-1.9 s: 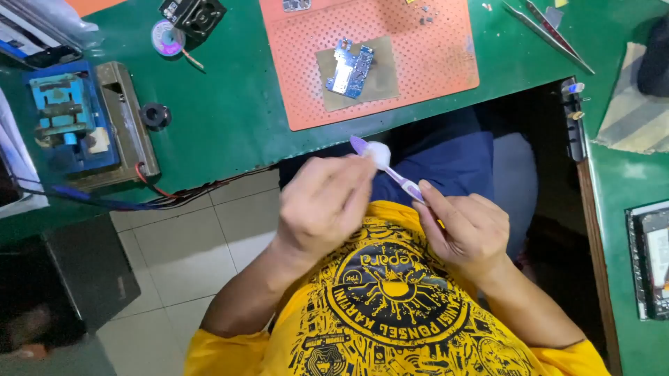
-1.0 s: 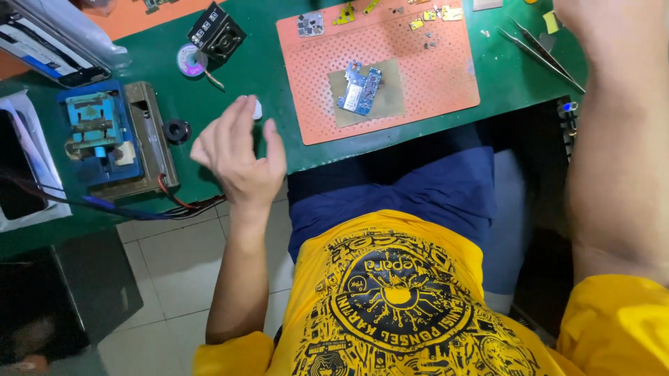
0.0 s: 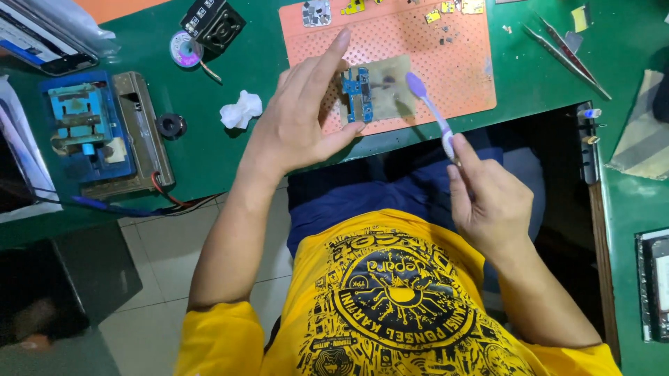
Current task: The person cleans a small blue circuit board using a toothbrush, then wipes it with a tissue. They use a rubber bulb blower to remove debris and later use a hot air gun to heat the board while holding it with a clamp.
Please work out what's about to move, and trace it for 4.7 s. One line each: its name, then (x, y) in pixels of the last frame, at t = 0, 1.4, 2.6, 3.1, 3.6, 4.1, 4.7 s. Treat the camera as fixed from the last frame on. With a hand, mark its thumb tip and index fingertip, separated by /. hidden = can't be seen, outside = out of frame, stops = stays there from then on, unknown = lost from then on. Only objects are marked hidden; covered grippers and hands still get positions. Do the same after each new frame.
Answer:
purple and white toothbrush: (443, 125) (425, 133) (439, 129) (430, 142) (428, 143) (432, 148) (430, 150)
small blue circuit board: (358, 95) (365, 101) (361, 121) (371, 130) (377, 137) (376, 133) (374, 129)
left hand: (362, 127)/(343, 42) (355, 108)/(346, 96) (348, 132)/(343, 118) (354, 141)/(349, 127) (360, 147)/(358, 130) (359, 142)/(356, 126) (361, 138)/(354, 124)
right hand: (456, 166)/(458, 139) (438, 153)/(435, 126) (456, 143)/(451, 129) (451, 152)/(443, 136) (450, 152)/(442, 137) (450, 154)/(441, 140) (455, 155)/(443, 141)

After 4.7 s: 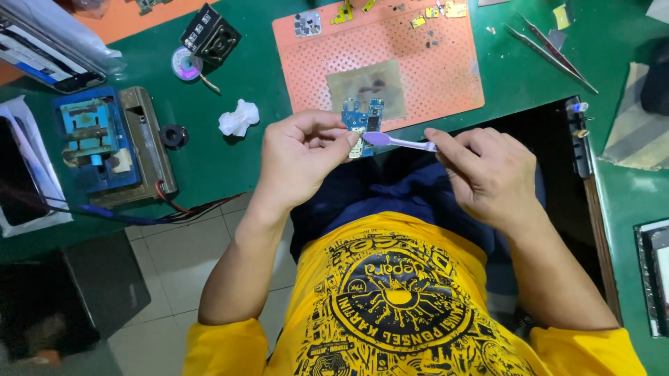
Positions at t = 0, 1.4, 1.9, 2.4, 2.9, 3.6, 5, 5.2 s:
purple and white toothbrush: (418, 145) (422, 144) (423, 145) (430, 137) (411, 151) (447, 137) (441, 136) (420, 148)
small blue circuit board: (363, 127) (362, 139) (362, 143) (357, 141) (363, 137) (355, 134) (351, 136) (360, 140)
left hand: (351, 136)/(344, 123) (351, 149)/(342, 136) (348, 156)/(346, 139) (341, 152)/(338, 138) (353, 148)/(348, 135) (344, 144)/(335, 130) (340, 147)/(329, 134) (349, 151)/(340, 138)
right hand: (442, 149)/(430, 136) (446, 146)/(434, 131) (445, 147)/(434, 135) (445, 140)/(438, 130) (431, 152)/(421, 140) (468, 146)/(456, 129) (463, 143)/(452, 128) (439, 155)/(428, 138)

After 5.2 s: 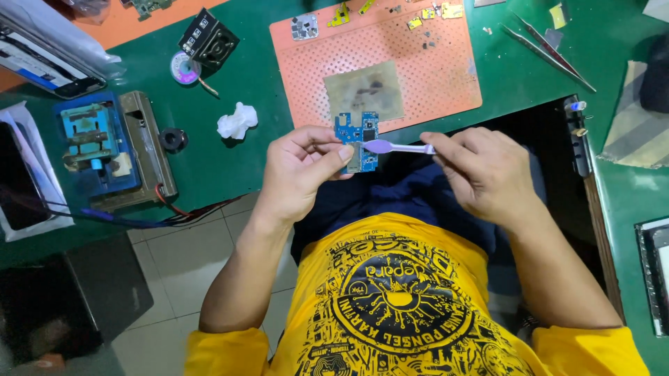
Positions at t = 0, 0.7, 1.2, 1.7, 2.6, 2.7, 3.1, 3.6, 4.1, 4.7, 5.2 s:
purple and white toothbrush: (418, 148) (428, 145) (428, 149) (422, 150) (421, 151) (421, 152) (423, 155) (464, 165) (439, 190) (437, 169) (431, 158)
small blue circuit board: (358, 141) (358, 154) (362, 157) (361, 155) (357, 158) (356, 157) (349, 150) (374, 188) (376, 195) (378, 196) (374, 192)
left hand: (347, 153)/(337, 140) (347, 165)/(338, 151) (350, 170)/(340, 154) (351, 167)/(340, 151) (347, 169)/(343, 156) (345, 169)/(338, 157) (338, 162)/(334, 151) (357, 206)/(365, 204) (354, 211)/(366, 213) (360, 210)/(366, 214) (355, 206)/(361, 211)
right hand: (437, 156)/(426, 139) (452, 145)/(438, 133) (451, 149)/(436, 136) (447, 151)/(431, 136) (440, 153)/(430, 141) (440, 153)/(429, 140) (441, 155)/(430, 143) (480, 176)/(467, 156) (458, 192)/(443, 175) (457, 179)/(445, 157) (451, 172)/(439, 148)

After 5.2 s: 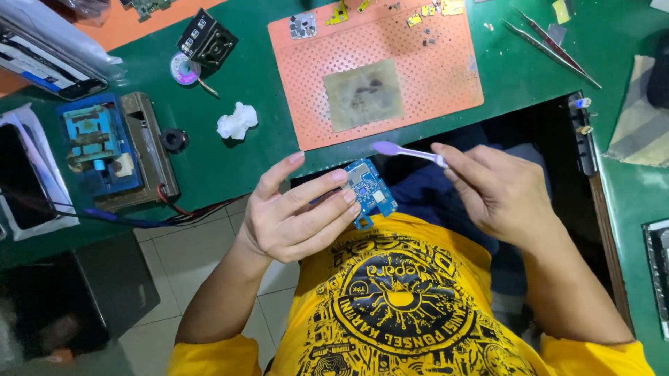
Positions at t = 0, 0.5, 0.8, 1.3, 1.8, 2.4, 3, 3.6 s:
purple and white toothbrush: (429, 157) (413, 136) (426, 168) (422, 165) (440, 159) (442, 165) (431, 172) (520, 98)
small blue circuit board: (369, 191) (376, 174) (358, 155) (363, 162) (369, 173) (374, 192) (349, 153) (339, 144)
left hand: (350, 206)/(356, 210) (354, 193)/(367, 191) (341, 170)/(353, 174) (319, 177)/(359, 179) (327, 178)/(361, 193) (352, 207)/(361, 213) (340, 165)/(328, 154) (331, 160)/(315, 152)
right hand: (448, 171)/(436, 147) (437, 157)/(426, 130) (448, 183)/(437, 158) (441, 178)/(428, 160) (458, 174)/(444, 154) (457, 181)/(452, 157) (449, 178)/(440, 162) (524, 134)/(533, 99)

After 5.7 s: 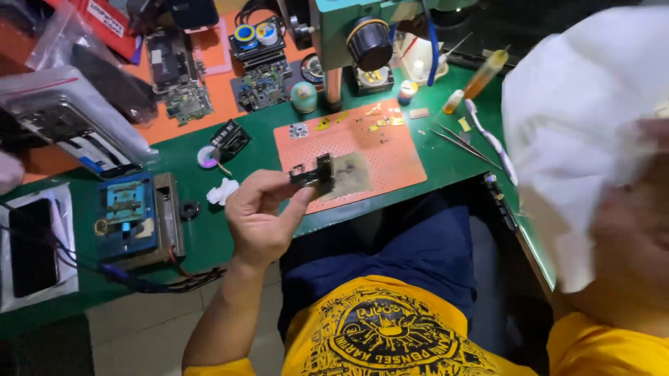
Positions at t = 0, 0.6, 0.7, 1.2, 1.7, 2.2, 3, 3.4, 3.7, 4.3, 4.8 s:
small blue circuit board: (313, 173) (461, 109) (454, 118) (460, 117) (491, 94) (452, 101) (451, 120) (461, 123) (465, 127) (448, 117) (440, 106)
large white tissue sheet: (570, 125) (441, 143) (444, 134) (451, 119) (443, 122) (442, 117) (439, 120) (447, 122) (450, 125) (440, 117) (439, 119)
left hand: (306, 195)/(292, 183) (445, 115)/(453, 98) (451, 134)/(450, 66) (439, 128)/(434, 115) (413, 123)/(438, 103) (430, 115)/(424, 97) (437, 123)/(435, 105) (433, 123)/(439, 106) (442, 129)/(444, 113) (432, 115)/(435, 107) (441, 120)/(439, 85)
right hand: (551, 191)/(561, 149) (464, 131)/(464, 110) (472, 127)/(477, 108) (482, 125)/(486, 106) (473, 118)/(486, 99) (462, 144)/(453, 97) (453, 138)/(455, 122) (455, 138)/(459, 126) (457, 138)/(462, 131) (452, 132)/(453, 122) (446, 124)/(453, 113)

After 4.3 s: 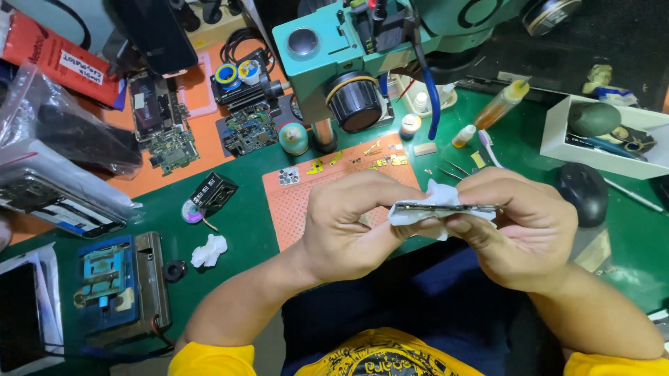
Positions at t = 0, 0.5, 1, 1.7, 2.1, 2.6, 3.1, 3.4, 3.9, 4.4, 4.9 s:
small blue circuit board: (447, 209) (436, 194) (401, 168) (419, 181) (413, 178) (425, 208) (425, 198) (422, 199) (433, 210) (437, 223) hidden
large white tissue sheet: (436, 209) (436, 203) (454, 174) (464, 149) (460, 153) (462, 160) (467, 152) (466, 163) (464, 156) (563, 138) hidden
left hand: (424, 218)/(428, 203) (436, 224)/(432, 174) (401, 178)/(385, 160) (416, 195)/(388, 180) (419, 209)/(390, 179) (436, 248)/(441, 174) (423, 232)/(424, 156) (433, 241)/(429, 167) (445, 242)/(436, 171) (430, 267)/(420, 187) (383, 331)/(401, 321)
right hand: (454, 223)/(456, 205) (446, 210)/(454, 196) (472, 185)/(481, 172) (462, 186)/(464, 173) (447, 200)/(443, 188) (452, 208)/(459, 199) (484, 185)/(496, 172) (453, 205)/(455, 196) (450, 198)/(454, 190) (586, 164)/(601, 159) unknown

